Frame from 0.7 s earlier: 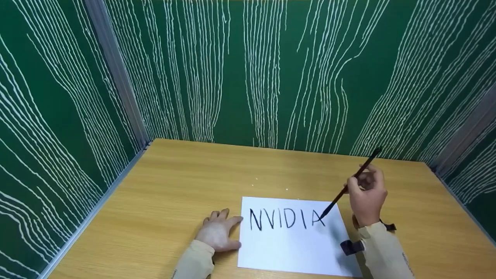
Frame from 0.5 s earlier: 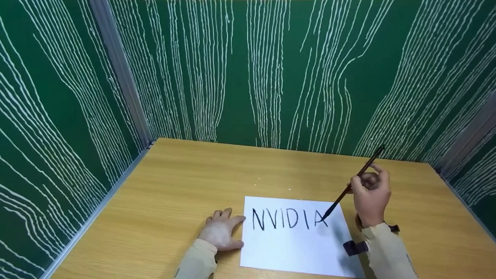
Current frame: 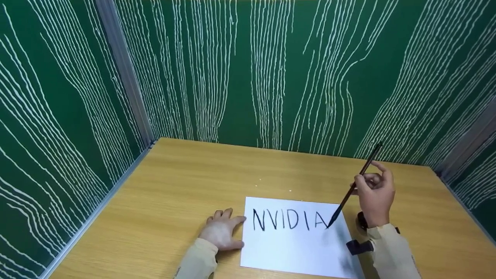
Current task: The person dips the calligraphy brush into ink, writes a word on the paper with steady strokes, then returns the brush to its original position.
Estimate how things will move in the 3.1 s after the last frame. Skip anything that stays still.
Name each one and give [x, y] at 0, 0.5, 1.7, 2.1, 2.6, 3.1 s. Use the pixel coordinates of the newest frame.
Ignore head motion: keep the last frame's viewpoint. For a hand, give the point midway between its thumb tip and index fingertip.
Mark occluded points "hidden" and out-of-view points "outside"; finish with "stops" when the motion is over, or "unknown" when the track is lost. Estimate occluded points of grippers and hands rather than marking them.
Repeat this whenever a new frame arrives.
dark calligraphy brush: [353, 186] [360, 186] [391, 198] [391, 205] [387, 211] [386, 215]
left hand: [254, 229] [254, 229] [254, 228] [252, 225] [251, 220] [249, 218]
right hand: [375, 167] [380, 165] [399, 175] [397, 185] [391, 195] [390, 199]

